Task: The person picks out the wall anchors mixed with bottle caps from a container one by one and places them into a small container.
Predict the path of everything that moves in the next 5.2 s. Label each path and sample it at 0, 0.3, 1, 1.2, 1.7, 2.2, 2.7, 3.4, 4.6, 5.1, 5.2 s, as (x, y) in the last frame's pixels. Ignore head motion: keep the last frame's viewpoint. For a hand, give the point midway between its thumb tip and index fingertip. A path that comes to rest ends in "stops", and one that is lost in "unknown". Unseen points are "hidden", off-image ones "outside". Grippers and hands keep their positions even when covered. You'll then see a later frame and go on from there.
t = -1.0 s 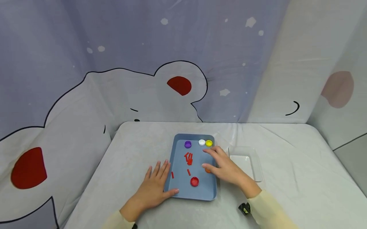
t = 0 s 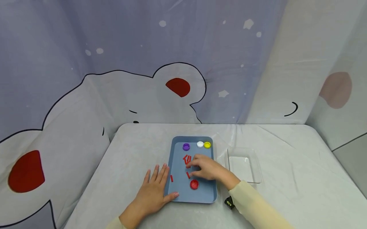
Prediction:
red wall anchor: (188, 175) (188, 175) (188, 175) (188, 175) (187, 173) (199, 163) (222, 156) (239, 157) hidden hidden hidden
right hand: (186, 171) (186, 173) (186, 174) (185, 174) (185, 173) (198, 164) (221, 158) (237, 158) (227, 159) (206, 164) (202, 165)

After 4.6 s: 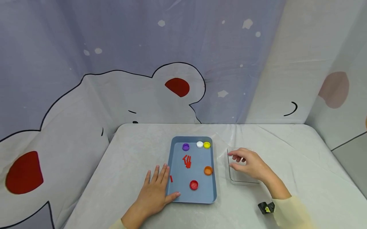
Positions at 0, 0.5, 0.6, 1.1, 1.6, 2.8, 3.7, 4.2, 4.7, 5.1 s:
red wall anchor: (171, 179) (171, 179) (171, 179) (171, 179) (171, 179) (172, 179) (179, 171) (189, 163) (203, 159) (213, 156)
right hand: (226, 160) (205, 164) (202, 165) (186, 171) (177, 172) (169, 179) (177, 173) (188, 166) (201, 161) (211, 158)

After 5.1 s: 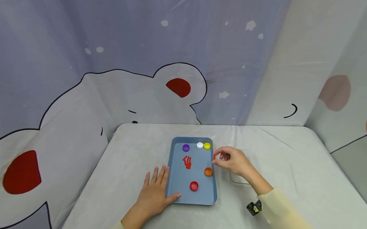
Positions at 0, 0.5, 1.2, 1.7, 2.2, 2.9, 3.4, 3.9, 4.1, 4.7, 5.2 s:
red wall anchor: (214, 157) (228, 155) (241, 157) (244, 157) (242, 172) stops
right hand: (212, 159) (225, 157) (238, 158) (241, 158) (242, 158) (230, 158) (217, 157) (207, 158) (203, 159) (194, 161) (190, 165)

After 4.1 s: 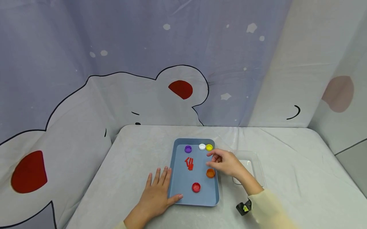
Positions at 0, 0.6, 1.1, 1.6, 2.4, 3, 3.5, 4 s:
right hand: (205, 160) (196, 162) (192, 166) (190, 168) (189, 168) (190, 168) (190, 168) (194, 167)

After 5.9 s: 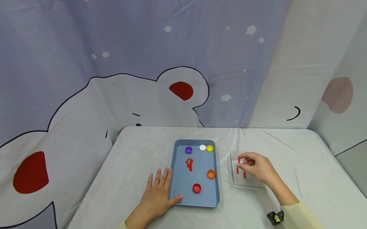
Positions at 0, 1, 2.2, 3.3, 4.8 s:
red wall anchor: (239, 161) (247, 157) (240, 164) stops
right hand: (235, 162) (243, 158) (233, 155) (210, 157) (190, 165)

